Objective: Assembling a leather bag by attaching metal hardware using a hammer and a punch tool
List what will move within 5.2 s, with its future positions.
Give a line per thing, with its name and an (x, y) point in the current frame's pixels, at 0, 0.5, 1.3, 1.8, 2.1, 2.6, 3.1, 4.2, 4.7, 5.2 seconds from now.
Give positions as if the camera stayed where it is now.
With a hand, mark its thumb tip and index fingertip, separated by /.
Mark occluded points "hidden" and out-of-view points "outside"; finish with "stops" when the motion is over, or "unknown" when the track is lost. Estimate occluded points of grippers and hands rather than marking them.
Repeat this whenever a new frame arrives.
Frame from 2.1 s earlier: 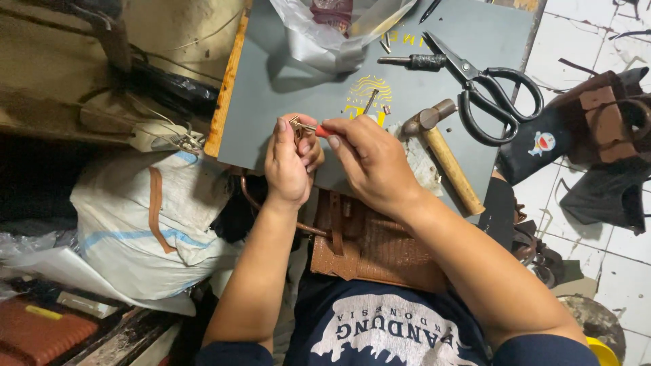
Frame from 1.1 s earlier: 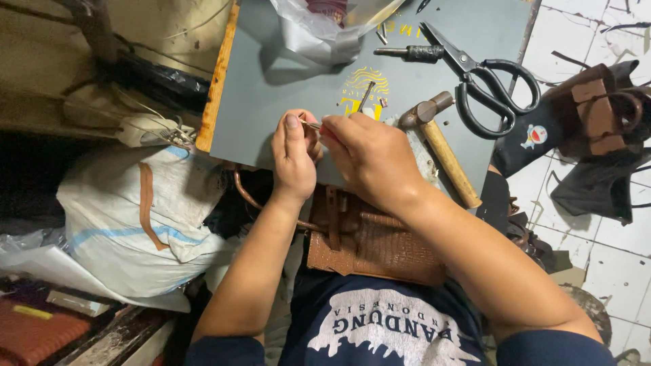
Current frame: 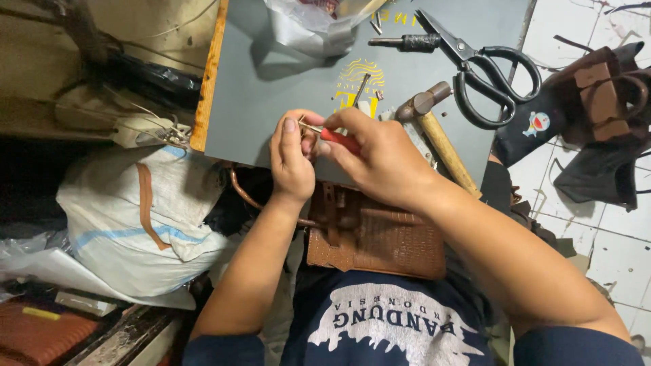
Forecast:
small gold metal clasp plate: (303, 125) (312, 134) (322, 136) (327, 136) (338, 137) (323, 147) (309, 151) (299, 144) (291, 149) (293, 141)
red-handled screwdriver: (336, 137) hidden hidden hidden hidden (354, 151) (329, 149) hidden hidden hidden
left hand: (287, 119)/(318, 123) (294, 131)/(325, 124) (306, 130)/(337, 119) (313, 137)/(336, 132) (335, 150)/(350, 124) (320, 153)/(332, 133) (314, 157)/(302, 135) (305, 144)/(303, 138) (301, 144)/(302, 139) (296, 143)/(301, 137)
right hand: (329, 148)/(327, 129) (329, 138)/(324, 151) (330, 136)/(331, 155) (332, 145)/(335, 156) (349, 140)/(354, 137) (346, 159)/(343, 140) (337, 147)/(335, 139) (316, 129)/(338, 125) (303, 133)/(325, 126) (316, 131)/(333, 126)

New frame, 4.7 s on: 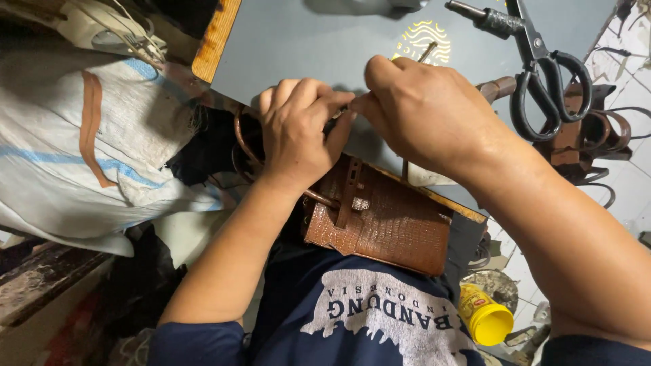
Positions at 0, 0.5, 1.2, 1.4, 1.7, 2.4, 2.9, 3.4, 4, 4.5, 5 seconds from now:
small gold metal clasp plate: (339, 112) (344, 103) (343, 102) (342, 100) (343, 103) (341, 110) (341, 110) (348, 107) stops
red-handled screwdriver: hidden hidden (360, 101) (360, 101) (364, 100) (368, 102) (358, 102) (401, 74) (497, 49) stops
hammer with wooden handle: (495, 96) (495, 96) (495, 96) (495, 96) (495, 96) (495, 96) (495, 96) (495, 96) (495, 96) (500, 145) (419, 140)
right hand: (358, 96)/(388, 94) (368, 97)/(393, 97) (363, 97)/(392, 102) (362, 100)/(385, 105) (365, 100)/(393, 94) (360, 110)/(381, 98) (358, 103)/(378, 95) (402, 74)/(410, 76) (508, 88)/(521, 61) (486, 171)/(494, 163) (421, 166)/(428, 145)

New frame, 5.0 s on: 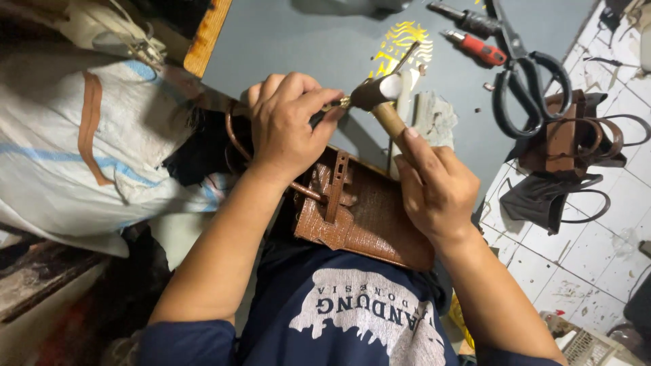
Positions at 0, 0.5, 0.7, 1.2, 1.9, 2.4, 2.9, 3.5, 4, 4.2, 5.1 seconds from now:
hammer with wooden handle: (394, 124) (386, 121) (383, 120) (376, 120) (384, 121) (375, 121) (379, 118) (386, 121) (377, 119) (378, 118) (443, 138)
left hand: (341, 111)/(339, 99) (342, 110)/(339, 98) (340, 109)/(337, 96) (335, 110)/(336, 97) (340, 109)/(338, 95) (335, 110)/(337, 93) (338, 110)/(335, 83) (343, 108)/(337, 96) (339, 109)/(335, 93) stops
right hand: (405, 158)/(410, 136) (402, 151)/(405, 129) (402, 150)/(403, 130) (396, 152)/(393, 129) (401, 151)/(404, 131) (399, 153)/(393, 130) (398, 148)/(400, 127) (401, 153)/(405, 131) (395, 151)/(398, 129) (394, 149)/(399, 124) (444, 171)/(450, 147)

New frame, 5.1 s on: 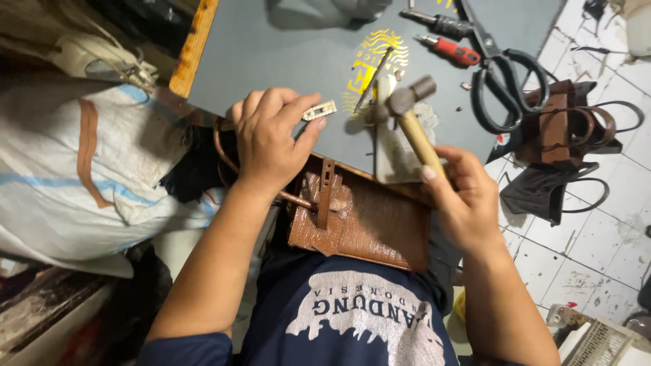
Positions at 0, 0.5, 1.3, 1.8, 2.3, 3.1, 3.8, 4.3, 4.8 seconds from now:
red-handled screwdriver: hidden hidden (372, 98) (340, 100) hidden hidden hidden hidden (400, 76)
hammer with wooden handle: (420, 140) (440, 172) stops
left hand: (320, 121)/(319, 101) (325, 117)/(322, 103) (328, 113)/(323, 100) (325, 113)/(322, 100) (326, 112)/(320, 108) (322, 111)/(319, 104) (322, 107)/(319, 105) (322, 111)/(319, 105) (327, 119)/(320, 102)
right hand: (428, 172)/(432, 148) (455, 150)/(465, 134) (388, 98)/(388, 74) (343, 97)/(350, 88) (321, 88)/(353, 84) (335, 97)/(349, 93) (335, 100)/(345, 102) (322, 102)/(341, 96) (383, 76)/(406, 69)

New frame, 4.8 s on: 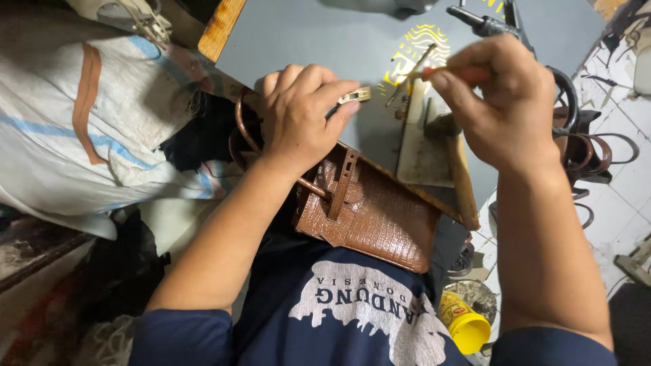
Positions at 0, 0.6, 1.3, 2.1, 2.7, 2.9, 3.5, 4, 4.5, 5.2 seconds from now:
red-handled screwdriver: (453, 74) (464, 162) (466, 190) (477, 168) (498, 157) (500, 155) (506, 156) (545, 123) (587, 11) outside
left hand: (360, 106)/(356, 88) (470, 178)/(474, 154) (462, 190)/(466, 178) (432, 90)/(429, 75) unknown
right hand: (432, 71)/(458, 68) (477, 164)/(475, 151) (473, 188)/(469, 177) (490, 179)/(473, 161) (504, 170)/(491, 154) (505, 166)/(495, 153) (509, 167)/(502, 154) (540, 140)/(536, 114) (552, 22)/outside (621, 49)/(634, 43)

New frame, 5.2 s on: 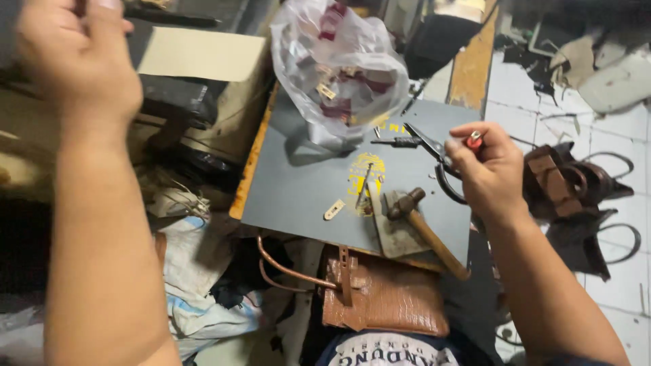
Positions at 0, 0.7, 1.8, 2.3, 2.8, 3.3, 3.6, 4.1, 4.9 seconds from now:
red-handled screwdriver: (473, 141) hidden (419, 142) (414, 209) (398, 225) (395, 228) (396, 232) (391, 232) (376, 210)
right hand: (451, 142)/(455, 137) (381, 135)/(376, 135) (404, 153)/(403, 146) (405, 221)/(405, 199) (401, 234)/(397, 215) (402, 237)/(399, 219) (397, 240)/(393, 220) (396, 238)/(391, 225) (385, 212)/(386, 202)

